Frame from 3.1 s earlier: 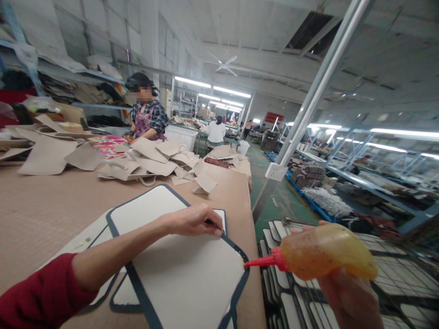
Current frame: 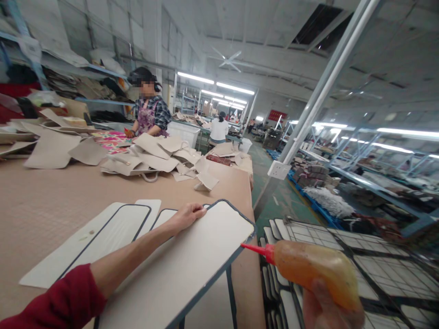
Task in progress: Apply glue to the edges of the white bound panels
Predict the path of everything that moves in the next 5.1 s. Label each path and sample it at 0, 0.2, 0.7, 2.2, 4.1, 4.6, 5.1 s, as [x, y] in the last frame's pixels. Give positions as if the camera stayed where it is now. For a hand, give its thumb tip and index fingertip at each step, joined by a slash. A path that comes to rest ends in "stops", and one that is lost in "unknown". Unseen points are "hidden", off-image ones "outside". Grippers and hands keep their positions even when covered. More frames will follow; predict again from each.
glue squeeze bottle with red nozzle: [313, 268] [308, 268] [300, 268] [284, 279] hidden hidden hidden
white panel with dark binding: [177, 270] [177, 272] [184, 270] [200, 248] [200, 219] [200, 224] [200, 230]
left hand: [212, 212]/[202, 217] [212, 213]/[202, 218] [210, 210]/[201, 214] [206, 197]/[205, 200] [187, 188]/[186, 191] unknown
right hand: [311, 274]/[332, 264] [307, 270]/[325, 262] [299, 272]/[312, 259] [279, 288]/[292, 260] unknown

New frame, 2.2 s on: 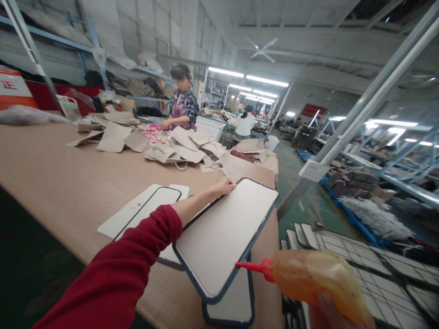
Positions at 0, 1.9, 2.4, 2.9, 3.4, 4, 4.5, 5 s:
glue squeeze bottle with red nozzle: [316, 279] hidden hidden hidden [360, 261] [385, 250] [335, 247] [276, 263]
white panel with dark binding: [226, 233] [225, 208] [226, 212] [227, 217] [228, 223] [220, 225] [232, 215] [248, 212]
left hand: [234, 188]/[233, 190] [216, 178]/[214, 180] unknown

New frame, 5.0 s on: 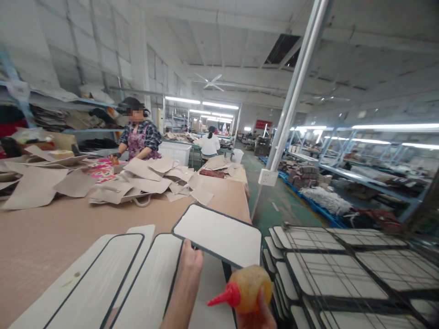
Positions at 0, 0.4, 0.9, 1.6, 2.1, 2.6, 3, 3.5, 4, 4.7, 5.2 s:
glue squeeze bottle with red nozzle: [248, 289] [250, 278] [239, 289] [301, 262] [292, 260] [294, 267] [295, 273] [298, 278] [306, 287] [300, 287] [289, 288]
white panel with dark binding: [219, 236] [218, 246] [210, 262] [175, 277] [174, 290] [169, 289] [167, 288] [165, 277] [166, 280] [178, 286] [182, 287]
left hand: [189, 239]/[191, 235] [189, 268]/[196, 267] [211, 247]/[216, 229] [189, 255]/[201, 244] [182, 261]/[199, 249] [179, 262]/[195, 249] [178, 260]/[196, 249] [177, 255]/[191, 242] [182, 254]/[195, 244] [192, 253]/[199, 245] [196, 251]/[201, 242]
right hand: [261, 286]/[249, 277] [262, 277]/[253, 270] [253, 286]/[241, 280] [310, 260]/[306, 248] [300, 260]/[293, 242] [300, 269]/[288, 243] [303, 277]/[290, 246] [304, 283]/[302, 258] [304, 290]/[318, 277] [296, 291]/[311, 274] [286, 292]/[304, 274]

